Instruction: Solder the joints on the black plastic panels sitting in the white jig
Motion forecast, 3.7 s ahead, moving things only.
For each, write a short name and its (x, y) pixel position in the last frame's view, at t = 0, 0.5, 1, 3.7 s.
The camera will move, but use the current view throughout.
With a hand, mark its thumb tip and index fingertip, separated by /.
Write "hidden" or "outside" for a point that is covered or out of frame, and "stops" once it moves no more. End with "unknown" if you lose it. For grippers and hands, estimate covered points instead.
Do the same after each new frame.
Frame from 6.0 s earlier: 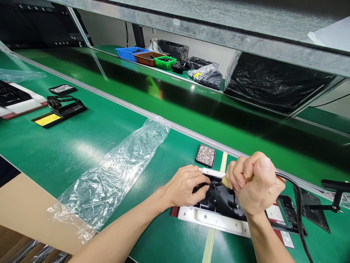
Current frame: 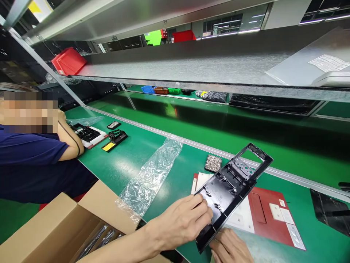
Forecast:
black plastic panel: (230, 190) (227, 194) (223, 193) (225, 158)
clear plastic bag: (151, 177) (151, 177) (154, 174) (255, 141)
left hand: (205, 215)/(208, 212) (201, 212)/(207, 213) (198, 213)/(206, 210) (210, 167)/(215, 167)
right hand: (218, 242)/(209, 245) (192, 214)/(185, 210) (139, 219)/(139, 190) (245, 158)/(243, 152)

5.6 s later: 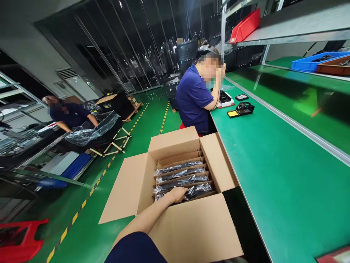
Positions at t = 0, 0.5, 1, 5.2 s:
black plastic panel: (186, 193) (180, 180) (197, 164) outside
clear plastic bag: (189, 192) (182, 178) (199, 167) (296, 166)
left hand: (188, 198)/(187, 193) (180, 174)/(179, 177) (192, 148)/(193, 148) unknown

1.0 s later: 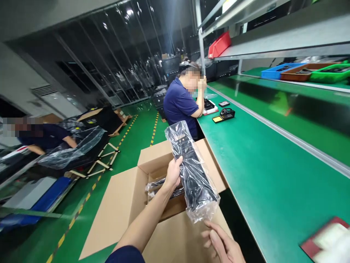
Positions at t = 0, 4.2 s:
black plastic panel: (191, 172) outside
clear plastic bag: (192, 175) (275, 162)

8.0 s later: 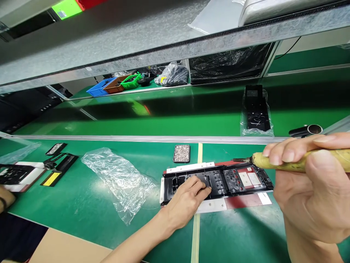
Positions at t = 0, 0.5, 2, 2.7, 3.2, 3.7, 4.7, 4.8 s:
yellow-handled soldering iron: (284, 161) (256, 174) (236, 177) (237, 181) (252, 173) (254, 176) (246, 175) (244, 175)
left hand: (205, 196)/(212, 189) (192, 184)/(200, 180) (189, 153)/(193, 152) (191, 150)/(194, 152) (216, 165)/(222, 168) (220, 170)/(224, 175) (195, 151)/(199, 154) (191, 150)/(194, 152)
right hand: (302, 153)/(327, 145) (269, 152)/(254, 174) (229, 171)/(228, 177) (229, 175)/(227, 179) (246, 166)/(245, 170) (248, 168)/(246, 171) (242, 168)/(240, 172) (240, 169)/(238, 173)

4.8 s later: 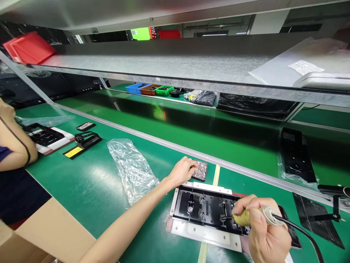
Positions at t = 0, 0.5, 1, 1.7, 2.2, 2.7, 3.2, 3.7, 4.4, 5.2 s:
yellow-handled soldering iron: (246, 217) (246, 218) (244, 219) (244, 220) (243, 219) (241, 216) (241, 220) (243, 219) (240, 221) (240, 221)
left hand: (197, 168)/(199, 171) (202, 172)/(202, 176) (195, 188)/(199, 192) (204, 213)/(201, 217) (194, 222)/(202, 217) (195, 178)/(197, 178) (197, 168)/(197, 172) (196, 167)/(198, 171) (198, 197)/(200, 203) (197, 207)/(201, 203)
right hand: (251, 208)/(247, 212) (251, 210)/(248, 212) (246, 208)/(245, 212) (246, 210)/(242, 213) (243, 213)/(242, 216) (245, 207)/(241, 213) (245, 211)/(241, 215) (245, 209)/(241, 215) (237, 210)/(236, 216) (236, 213)/(236, 217)

